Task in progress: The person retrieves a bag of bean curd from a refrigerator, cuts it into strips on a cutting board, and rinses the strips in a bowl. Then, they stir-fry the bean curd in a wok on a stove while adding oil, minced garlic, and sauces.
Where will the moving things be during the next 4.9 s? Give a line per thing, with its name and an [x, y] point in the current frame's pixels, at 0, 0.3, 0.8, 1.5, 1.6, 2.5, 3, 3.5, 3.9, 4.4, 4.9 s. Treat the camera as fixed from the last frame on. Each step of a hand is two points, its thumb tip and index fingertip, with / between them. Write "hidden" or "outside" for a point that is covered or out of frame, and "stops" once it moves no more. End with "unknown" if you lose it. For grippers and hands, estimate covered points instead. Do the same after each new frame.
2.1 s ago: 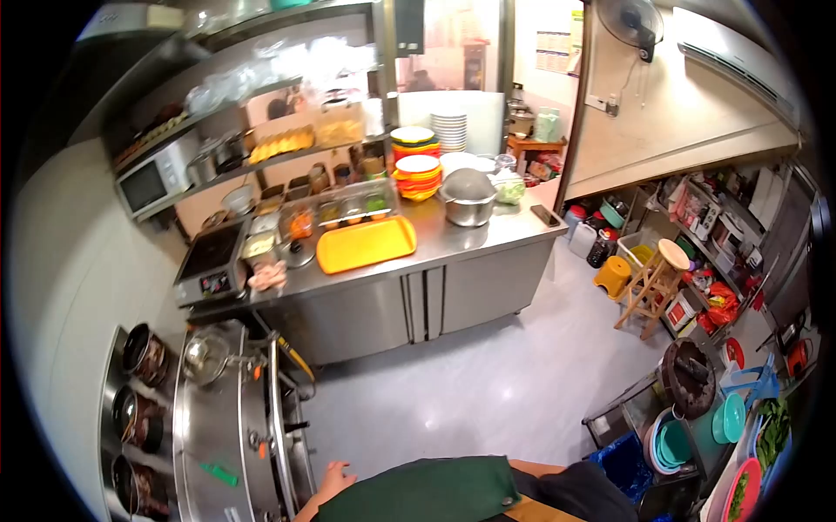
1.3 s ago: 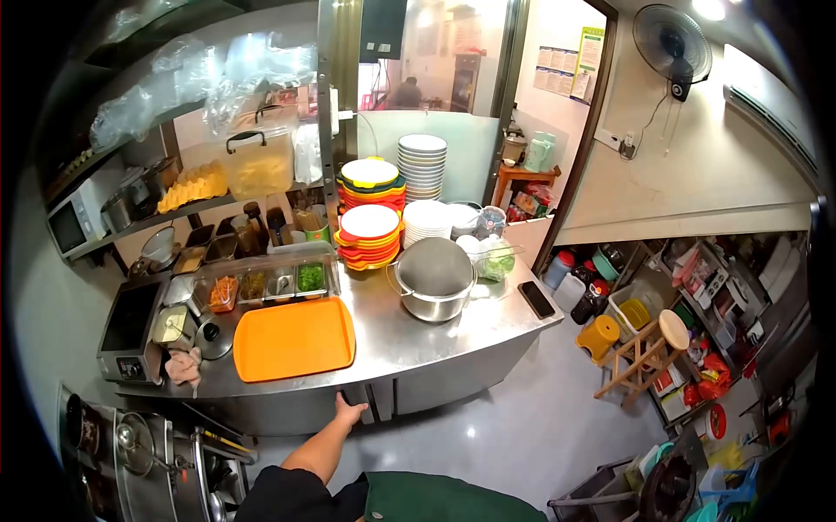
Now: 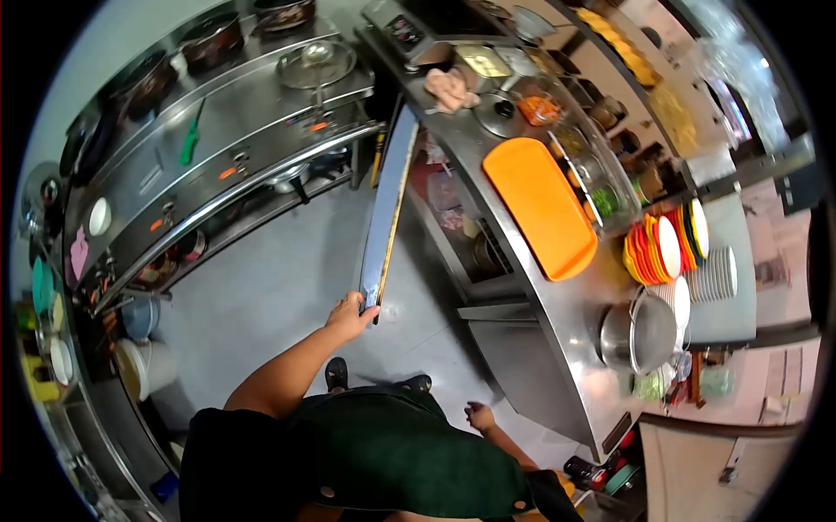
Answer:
stainless steel refrigerator door: [389, 209] [374, 192] [371, 181] [358, 204] [358, 204] [369, 204] [370, 197] [361, 195] [367, 193] [369, 200] [374, 197]
plastic bag of bean curd: hidden hidden [463, 217] [463, 217] [463, 217] [463, 217] [463, 217] [464, 215] [464, 217] [460, 221] [442, 262]
small round metal bowl: hidden hidden hidden [469, 212] [465, 212] [480, 248] [476, 243] hidden hidden hidden hidden
left hand: [378, 311]/[359, 301] [353, 286]/[337, 277] [329, 271]/[309, 274] [303, 295]/[288, 282] [305, 294]/[286, 282] [316, 291]/[296, 287] [324, 281]/[301, 276] [312, 295]/[298, 284] [322, 283]/[311, 282] [323, 298]/[311, 289] [327, 291]/[313, 284]
right hand: [464, 409]/[466, 405] [448, 331]/[451, 326] [461, 238]/[461, 238] [478, 221]/[475, 221] [475, 225]/[472, 225] [495, 255]/[494, 251] [481, 243]/[477, 244] [467, 214]/[475, 212] [473, 214]/[480, 214] [476, 224]/[482, 223] [455, 268]/[459, 265]

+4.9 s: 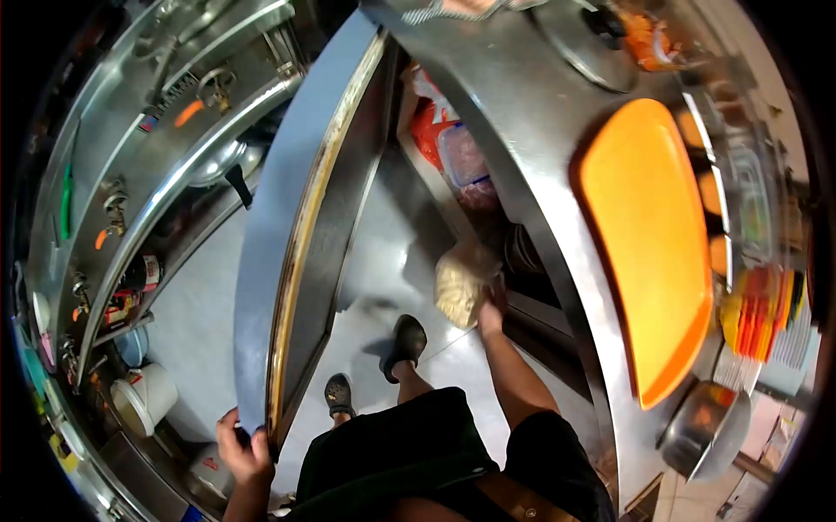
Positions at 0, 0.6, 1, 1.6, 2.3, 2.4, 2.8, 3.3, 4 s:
stainless steel refrigerator door: [311, 228] [376, 278] [501, 319] stops
plastic bag of bean curd: [464, 284] outside outside outside outside outside outside outside outside
left hand: [258, 431]/[238, 414] [375, 503]/[381, 491] outside outside outside outside outside outside outside
right hand: [484, 288]/[490, 280] outside outside outside outside outside outside outside outside

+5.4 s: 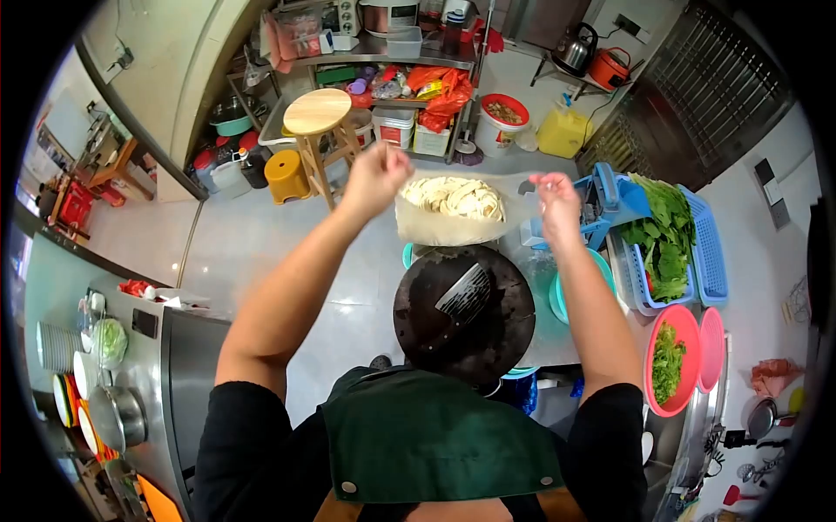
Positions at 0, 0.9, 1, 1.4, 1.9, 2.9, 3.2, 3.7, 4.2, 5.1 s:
plastic bag of bean curd: [455, 206] [437, 205] [427, 211] [432, 216] [438, 229] [444, 209] [456, 203] [449, 206] [445, 203] [498, 210]
thin bean curd strip: hidden hidden hidden hidden hidden hidden hidden [450, 248] [484, 246] [521, 248]
left hand: [409, 168]/[391, 170] [410, 206]/[400, 192] [413, 210]/[401, 196] [420, 222]/[419, 222] [441, 213]/[442, 208] [407, 212]/[398, 195] [421, 220]/[414, 200] [427, 231]/[422, 211] [454, 230]/[463, 201] [527, 239]/[531, 233]
right hand: [536, 188]/[540, 179] [499, 222]/[501, 220] [510, 227]/[511, 223] [487, 264]/[497, 249] [516, 267]/[524, 265] [489, 223]/[488, 216] [503, 213]/[505, 201] [455, 232]/[473, 220] [512, 208]/[512, 208] [513, 258]/[518, 253]

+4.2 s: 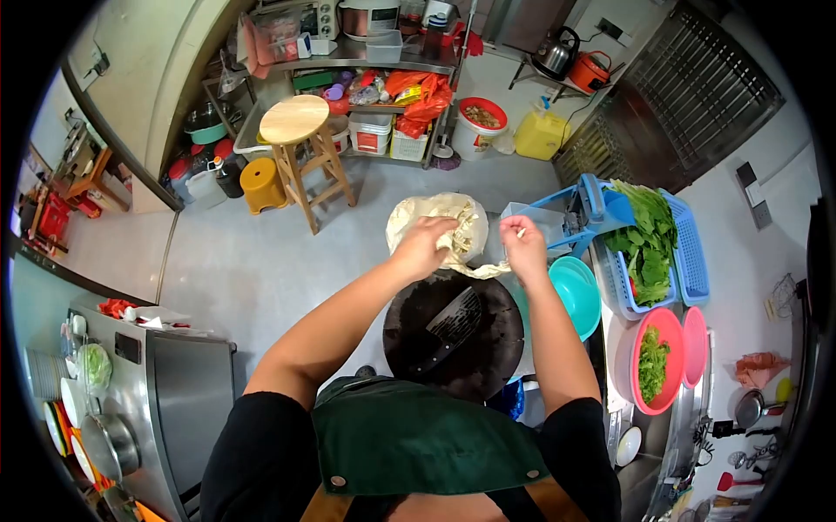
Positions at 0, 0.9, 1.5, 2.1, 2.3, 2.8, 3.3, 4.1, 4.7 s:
plastic bag of bean curd: [438, 227] [497, 240] [497, 240] [497, 240] [497, 240] [459, 246] [436, 231] stops
thin bean curd strip: [478, 270] [515, 273] [470, 337] stops
long bean curd strip: hidden hidden hidden [464, 204] [495, 188] [567, 204] [527, 231] [590, 226] [555, 297]
left hand: [443, 249]/[453, 220] [520, 260]/[523, 254] [410, 334]/[408, 321] [471, 212]/[461, 196] [508, 179]/[501, 163] [671, 213]/[673, 189] [510, 160]/[500, 136] [430, 289]/[430, 290] [584, 257]/[580, 252]
right hand: [502, 225]/[501, 225] [504, 277]/[508, 271] [472, 355]/[479, 333] [505, 348]/[510, 335] [526, 311]/[533, 297] [493, 214]/[504, 203] [551, 270]/[553, 268] [657, 233]/[664, 215] [600, 285]/[608, 252]

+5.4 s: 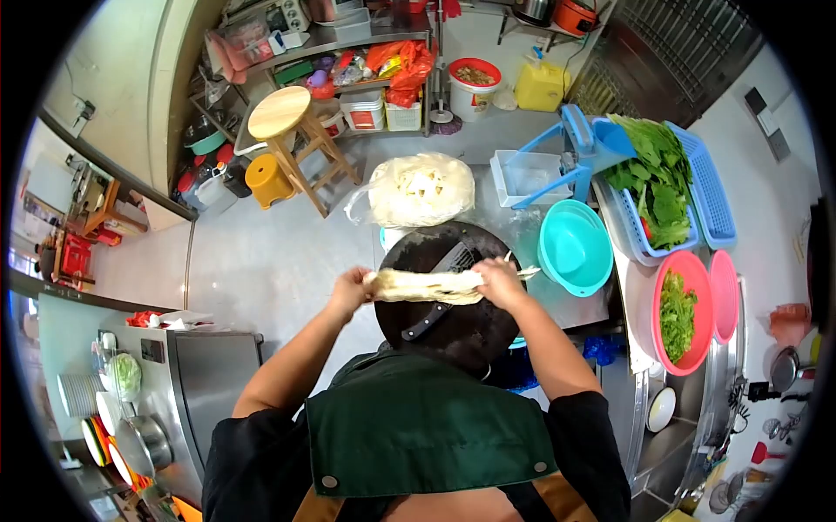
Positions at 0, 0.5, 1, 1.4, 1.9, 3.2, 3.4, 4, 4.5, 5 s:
wide bean curd strip: hidden hidden hidden hidden [433, 127] hidden hidden [516, 210] [601, 219] [432, 271]
left hand: [377, 284]/[377, 277] [417, 178]/[415, 175] [417, 204]/[415, 203] [416, 197]/[415, 192] [433, 120]/[433, 111] unknown
right hand: [477, 288]/[475, 274] [458, 296]/[466, 283] [443, 270]/[443, 256] [460, 212]/[467, 197] [472, 179]/[477, 164] unknown

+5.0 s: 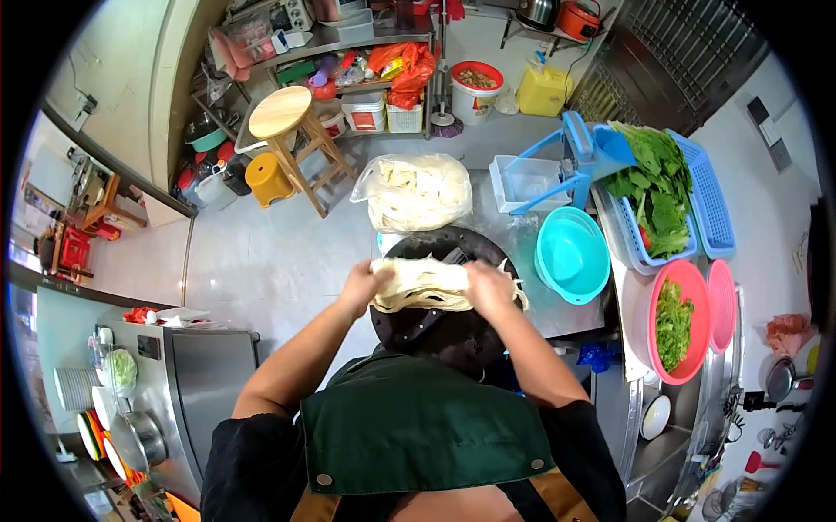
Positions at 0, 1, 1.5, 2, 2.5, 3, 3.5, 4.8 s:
long bean curd strip: hidden [429, 145] [424, 139] [427, 82] [494, 112] [492, 178] [514, 190] [562, 174]
long bean curd strip: hidden hidden hidden hidden hidden hidden [442, 205] [548, 72]
left hand: [391, 271]/[386, 262] [422, 132]/[420, 128] [418, 110]/[413, 104] [396, 114]/[393, 108] [428, 173]/[430, 169] [480, 132]/[493, 109] [434, 196]/[456, 177] outside
right hand: [468, 286]/[469, 273] [476, 275]/[480, 259] [427, 180]/[431, 159] [451, 91]/[449, 102] [518, 94]/[516, 101] [478, 204]/[488, 179] [518, 169]/[501, 172] [520, 224]/[517, 217]

